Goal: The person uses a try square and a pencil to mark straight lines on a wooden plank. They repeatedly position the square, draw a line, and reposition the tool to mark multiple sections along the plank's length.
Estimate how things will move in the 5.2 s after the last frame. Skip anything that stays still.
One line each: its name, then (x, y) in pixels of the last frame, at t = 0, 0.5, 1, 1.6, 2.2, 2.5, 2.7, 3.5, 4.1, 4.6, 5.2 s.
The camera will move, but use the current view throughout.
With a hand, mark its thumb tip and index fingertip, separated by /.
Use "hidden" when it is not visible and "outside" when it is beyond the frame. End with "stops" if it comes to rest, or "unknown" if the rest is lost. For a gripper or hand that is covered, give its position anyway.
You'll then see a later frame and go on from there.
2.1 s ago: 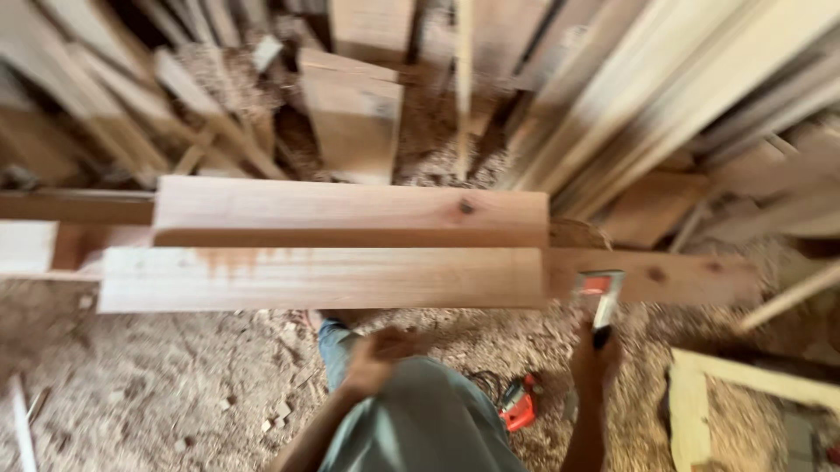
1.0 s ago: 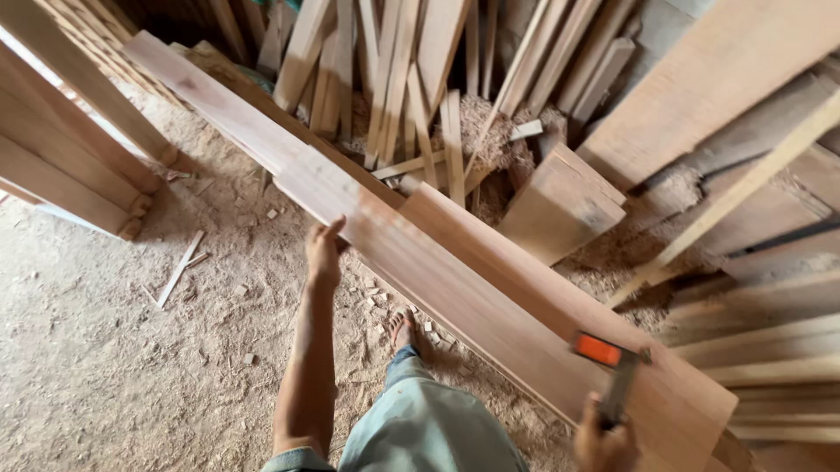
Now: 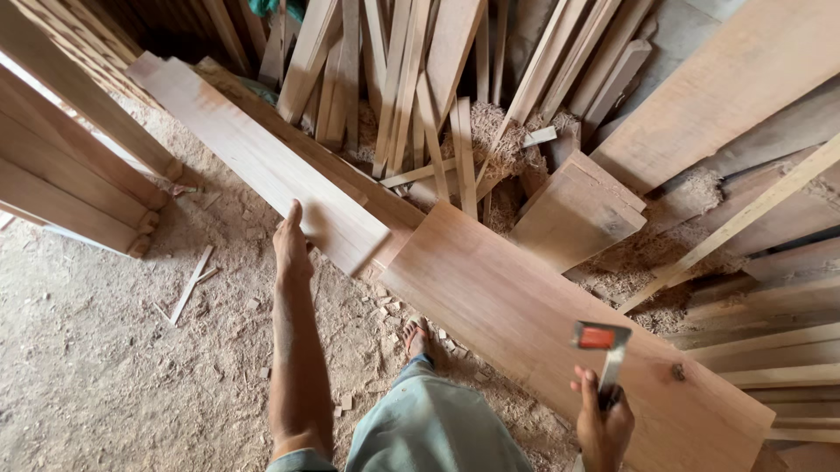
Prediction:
try square with orange handle: (613, 349) (631, 351) (510, 347) (416, 319) (390, 288) (386, 285) (385, 284) (380, 284) (391, 288) stops
black pencil: hidden hidden hidden (447, 332) (459, 355) (443, 346) (439, 341) (440, 335) (402, 268) (419, 224) (409, 229)
narrow pale wooden plank: (269, 160) (239, 138) (234, 208) stops
left hand: (296, 202)/(303, 210) (333, 201)/(293, 208) (418, 306)/(428, 312) (411, 346)/(412, 338) (382, 324)/(386, 323) (379, 321)/(386, 325) (378, 320)/(386, 326) (373, 320)/(383, 322) (390, 316)/(390, 318) (392, 317)/(389, 319) (394, 317)/(393, 325)
right hand: (589, 374)/(583, 379) (604, 374)/(602, 392) (518, 376)/(537, 384) (438, 343)/(443, 317) (450, 357)/(452, 348) (436, 345)/(435, 337) (433, 342)/(431, 333) (437, 337)/(435, 328) (383, 277)/(389, 284) (404, 231)/(410, 233) (398, 231)/(402, 231)

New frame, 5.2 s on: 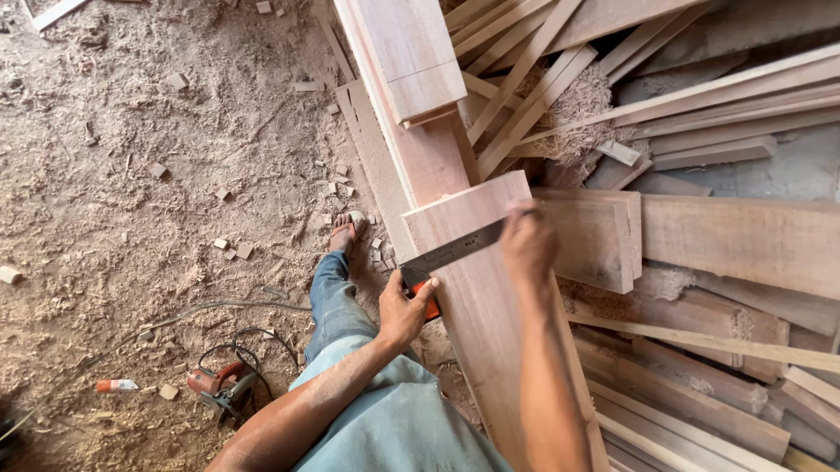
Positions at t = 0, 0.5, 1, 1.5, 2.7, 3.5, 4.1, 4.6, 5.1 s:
try square with orange handle: (451, 252) (455, 250) (455, 229) (456, 233) (501, 265) outside outside outside outside
black pencil: (528, 212) (505, 249) (514, 260) (507, 255) (570, 266) outside outside outside outside
left hand: (435, 282)/(420, 281) (434, 283)/(427, 281) (426, 258)/(422, 260) (427, 263)/(421, 260) (465, 306)/(464, 297) outside outside stops
right hand: (515, 205)/(515, 205) (494, 237)/(480, 242) (511, 250)/(495, 254) (496, 243)/(480, 245) (558, 273)/(550, 261) outside outside outside outside

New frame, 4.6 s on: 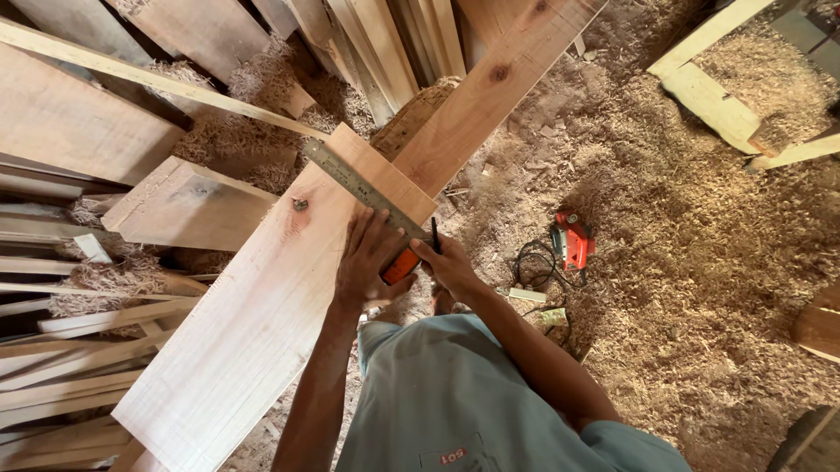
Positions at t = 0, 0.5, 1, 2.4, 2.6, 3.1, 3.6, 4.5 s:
try square with orange handle: (381, 205) (377, 200) (381, 214) (379, 212) (373, 211) (376, 219) (446, 184) (519, 177)
black pencil: (434, 236) (432, 233) hidden hidden (385, 193) hidden hidden (548, 241)
wide wooden plank with a knot: (273, 299) (273, 299) (273, 299) (273, 299) (273, 299) (273, 299) (273, 299) (227, 298)
left hand: (413, 277)/(399, 231) (413, 275)/(397, 228) (410, 287)/(388, 219) (410, 287)/(391, 221) (412, 289)/(388, 223) (403, 283)/(381, 238) (280, 343)/(273, 310) (188, 284)/(160, 276)
right hand: (416, 242)/(418, 254) (413, 240)/(417, 255) (448, 219)/(437, 223) (428, 241)/(431, 241) (375, 195)/(372, 191) (410, 265)/(415, 272) (477, 233)/(470, 223) (519, 243)/(514, 215)

